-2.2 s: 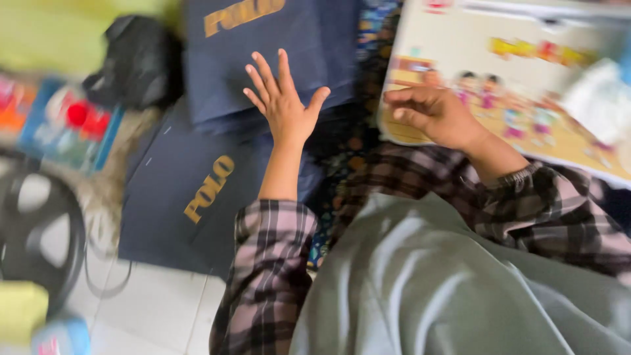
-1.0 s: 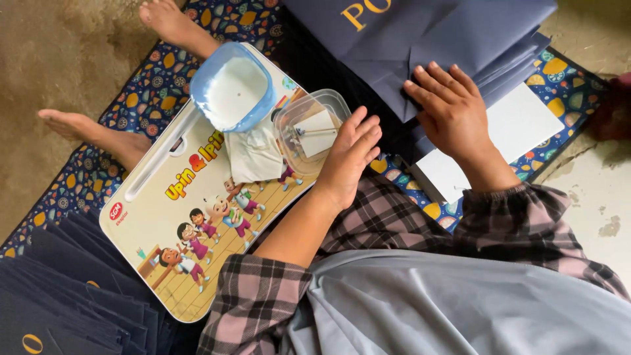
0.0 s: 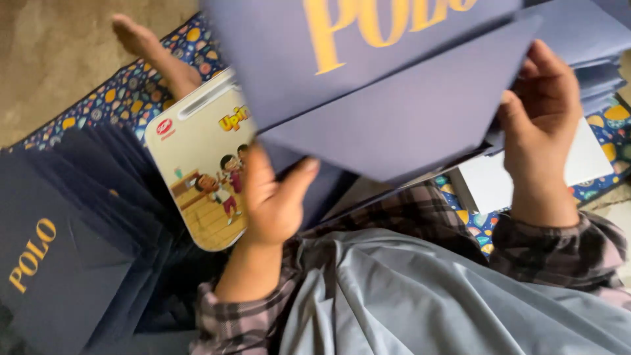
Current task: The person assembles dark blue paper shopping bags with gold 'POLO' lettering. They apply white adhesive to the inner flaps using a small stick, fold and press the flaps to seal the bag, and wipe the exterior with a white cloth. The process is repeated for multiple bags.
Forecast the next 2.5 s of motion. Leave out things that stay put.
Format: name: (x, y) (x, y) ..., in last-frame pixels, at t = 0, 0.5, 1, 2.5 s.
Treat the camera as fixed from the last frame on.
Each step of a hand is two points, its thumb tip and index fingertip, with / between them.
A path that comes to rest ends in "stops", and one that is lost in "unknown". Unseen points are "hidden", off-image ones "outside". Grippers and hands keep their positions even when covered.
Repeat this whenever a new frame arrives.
dark blue POLO paper bag: (385, 84) (186, 175) (204, 179) (231, 157)
left hand: (312, 160)/(293, 129) (165, 232)/(117, 224) (182, 218)/(148, 226) (245, 206)/(218, 181)
right hand: (503, 95)/(537, 49) (273, 140)/(264, 107) (267, 172)/(260, 153) (416, 171)/(414, 178)

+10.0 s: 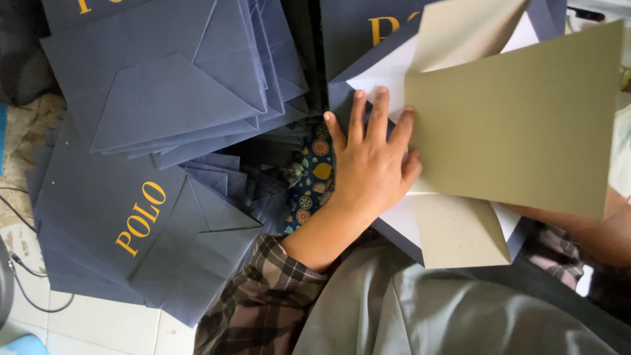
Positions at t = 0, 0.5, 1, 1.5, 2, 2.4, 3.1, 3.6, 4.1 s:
dark blue POLO paper bag: (434, 69) (472, 93) (518, 101) (519, 85) (512, 91) (517, 93) (524, 105) (523, 99) (511, 105)
rectangular cardboard insert: (513, 123) (484, 138) (484, 138) (454, 147) (453, 143) (460, 144) (488, 141) (482, 138) (480, 142)
left hand: (411, 155)/(410, 115) (413, 160)/(420, 117) (446, 156)/(461, 115) (450, 134)/(448, 81) (453, 142)/(455, 84) (451, 144)/(454, 87) (454, 151)/(454, 98) (420, 141)/(432, 87) (402, 142)/(419, 88)
right hand: outside outside (551, 207)/(548, 193) (491, 180)/(468, 146) (492, 177)/(466, 145) (496, 173)/(473, 141) (559, 224)/(547, 239) (472, 186)/(474, 131) (448, 185)/(435, 125)

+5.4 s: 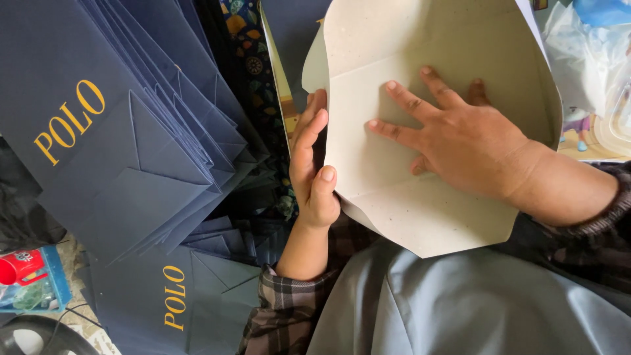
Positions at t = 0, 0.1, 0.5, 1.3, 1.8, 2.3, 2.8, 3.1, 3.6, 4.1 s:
dark blue POLO paper bag: (414, 74) (416, 72) (422, 57) (432, 50) (436, 51) (431, 47) (439, 48) (432, 46) (418, 63) (412, 72)
rectangular cardboard insert: (429, 113) (431, 112) (439, 104) (453, 120) (454, 123) (452, 121) (455, 120) (453, 113) (438, 116) (443, 118)
small glue applicator stick: outside outside outside outside outside outside outside (554, 32) (368, 113) (371, 174)
left hand: (326, 169)/(323, 115) (329, 167)/(325, 112) (349, 159)/(337, 106) (353, 160)/(339, 107) (355, 164)/(340, 110) (353, 164)/(339, 111) (351, 164)/(338, 110) (348, 163)/(338, 108) (340, 164)/(333, 109) (343, 159)/(335, 107)
right hand: (412, 167)/(372, 125) (414, 168)/(372, 124) (424, 180)/(399, 129) outside outside outside outside outside (389, 93)/(392, 102) (384, 148)/(403, 153)

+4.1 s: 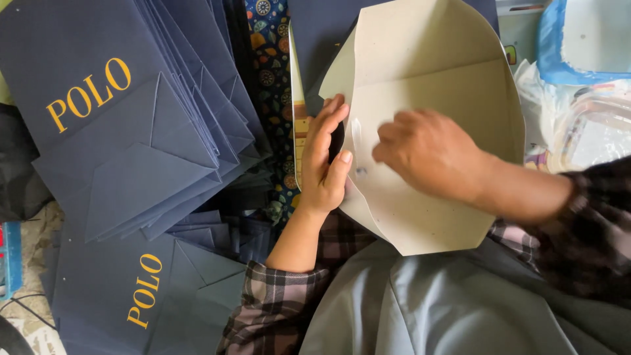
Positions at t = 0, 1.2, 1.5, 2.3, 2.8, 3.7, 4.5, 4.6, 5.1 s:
dark blue POLO paper bag: (414, 84) (419, 85) (408, 82) (406, 79) (408, 77) (403, 76) (408, 79) stops
small glue applicator stick: (371, 166) (382, 173) (461, 108) (611, 29) outside (611, 23) (421, 111) (420, 139) (416, 94)
left hand: (348, 150)/(347, 105) (353, 150)/(349, 107) (383, 143)/(375, 111) (386, 146)/(376, 105) stops
right hand: (382, 151)/(397, 158) (393, 154)/(396, 162) (481, 97)/(481, 97) outside outside (629, 28)/(623, 40) (445, 110)/(449, 122) (445, 135)/(449, 148) (446, 84)/(446, 95)

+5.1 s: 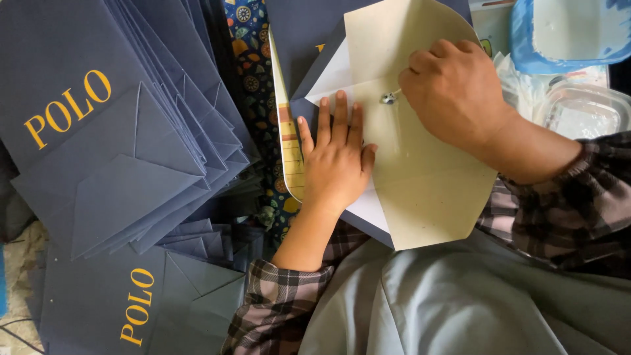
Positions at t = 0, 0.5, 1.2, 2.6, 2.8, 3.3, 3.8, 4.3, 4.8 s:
small glue applicator stick: (396, 94) (413, 160) (410, 153) (564, 26) (575, 33) (555, 45) (599, 30) (578, 42) (577, 46)
right hand: (425, 83)/(426, 94) (439, 155)/(444, 171) (434, 156)/(438, 171) (586, 32)/(582, 38) (607, 25)/(600, 31) (592, 41)/(578, 48) outside/(627, 31) (599, 50)/(596, 48) (594, 51)/(591, 54)

